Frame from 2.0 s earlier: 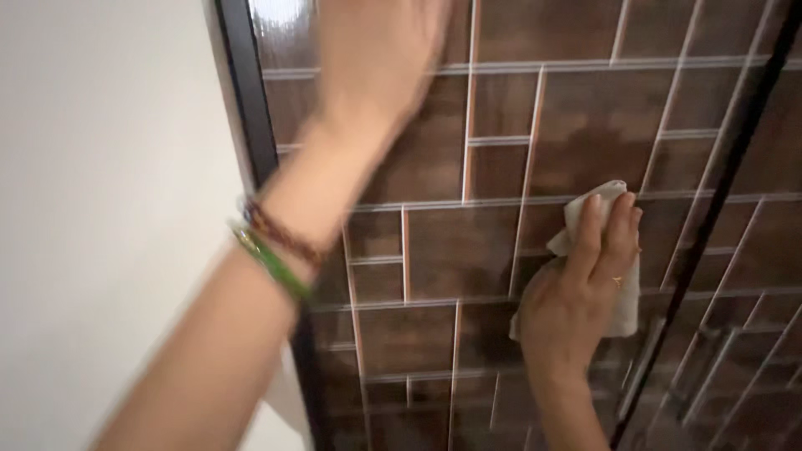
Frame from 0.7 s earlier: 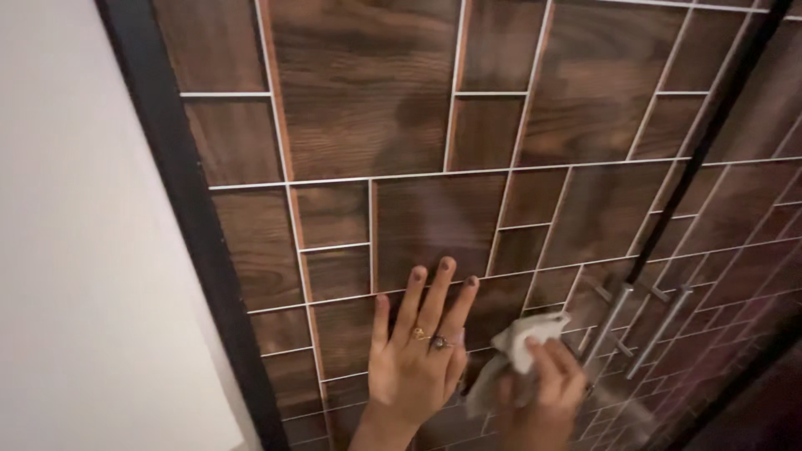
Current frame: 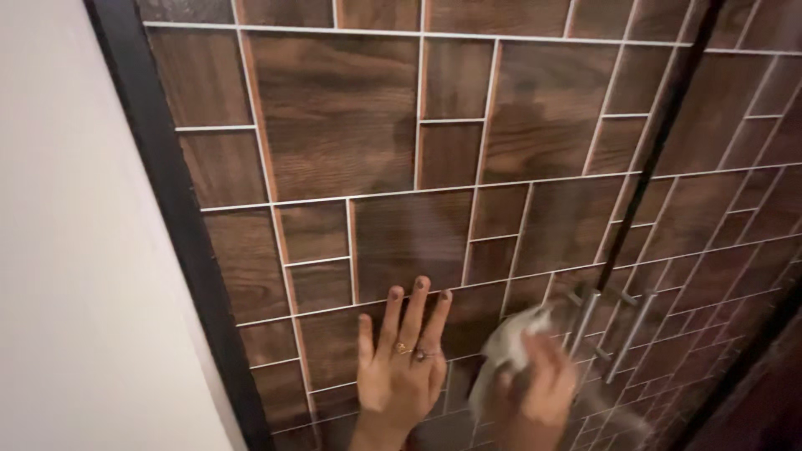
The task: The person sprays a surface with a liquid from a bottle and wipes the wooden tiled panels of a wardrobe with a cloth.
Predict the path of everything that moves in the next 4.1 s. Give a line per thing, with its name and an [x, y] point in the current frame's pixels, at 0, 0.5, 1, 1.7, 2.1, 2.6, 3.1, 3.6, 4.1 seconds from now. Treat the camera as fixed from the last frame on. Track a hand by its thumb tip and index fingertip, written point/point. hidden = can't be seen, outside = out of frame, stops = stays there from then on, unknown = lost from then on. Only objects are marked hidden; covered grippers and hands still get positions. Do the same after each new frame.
white cleaning cloth: [508, 351] [469, 325] [512, 340] [686, 265] [643, 323] [734, 242] [689, 261] [779, 255] [721, 220]
left hand: [431, 341]/[441, 295] [438, 342]/[439, 295] [430, 348]/[433, 295] [621, 318]/[636, 269] [638, 290]/[644, 258] [676, 278]/[662, 246] [677, 271]/[684, 227] [704, 250]/[736, 191] [678, 257]/[733, 191]
right hand: [504, 373]/[523, 338] [481, 340]/[481, 305] [528, 354]/[539, 318] [694, 291]/[720, 253] [637, 359]/[645, 311] [731, 268]/[747, 229] [692, 273]/[707, 227] [774, 263]/[801, 223] [733, 235]/[751, 193]

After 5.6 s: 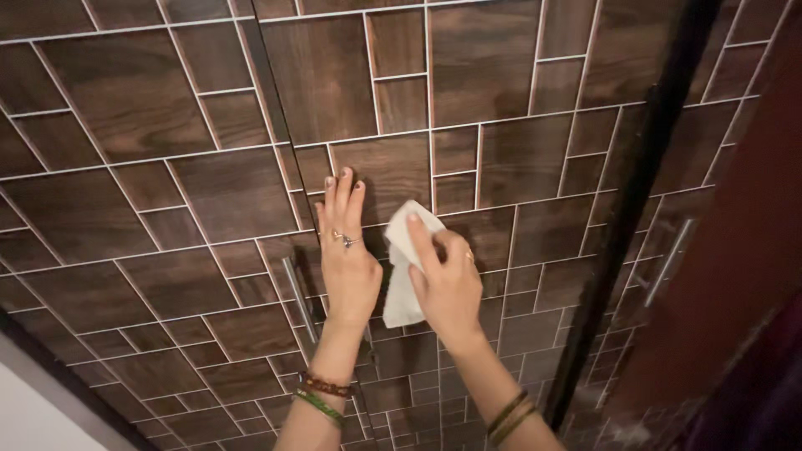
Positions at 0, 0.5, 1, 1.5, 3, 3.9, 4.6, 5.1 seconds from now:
white cleaning cloth: [406, 257] [456, 200] [546, 243] [442, 223] [411, 315] [396, 311] [379, 265] [327, 273]
left hand: [357, 245]/[360, 185] [355, 246]/[363, 187] [358, 245]/[364, 184] [358, 242]/[366, 183] [361, 232]/[366, 175] [360, 232]/[365, 173] [265, 255]/[241, 212] [294, 244]/[287, 230]
right hand: [416, 267]/[418, 218] [464, 204]/[465, 156] [549, 248]/[569, 208] [459, 227]/[460, 182] [431, 310]/[404, 291] [412, 318]/[393, 288] [392, 260]/[388, 223] [339, 262]/[327, 235]

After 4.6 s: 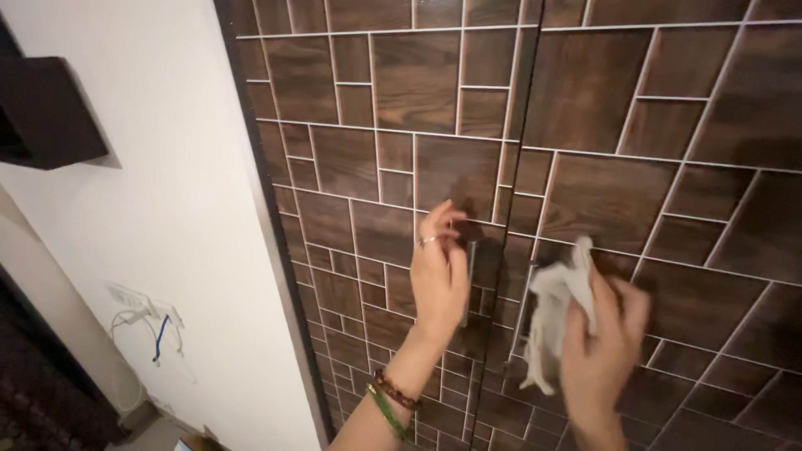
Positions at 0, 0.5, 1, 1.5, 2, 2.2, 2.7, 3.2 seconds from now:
white cleaning cloth: [555, 304] [497, 287] [516, 330] [749, 266] [721, 374] [741, 361] outside outside
left hand: [460, 246]/[459, 202] [479, 248]/[480, 233] [475, 262]/[479, 250] [458, 250]/[465, 233] [458, 253]/[465, 236] [449, 248]/[450, 234] outside outside
right hand: [571, 306]/[585, 268] [512, 283]/[516, 253] [535, 320]/[526, 283] [797, 263]/outside [749, 388]/[763, 338] [768, 369]/[737, 316] outside outside

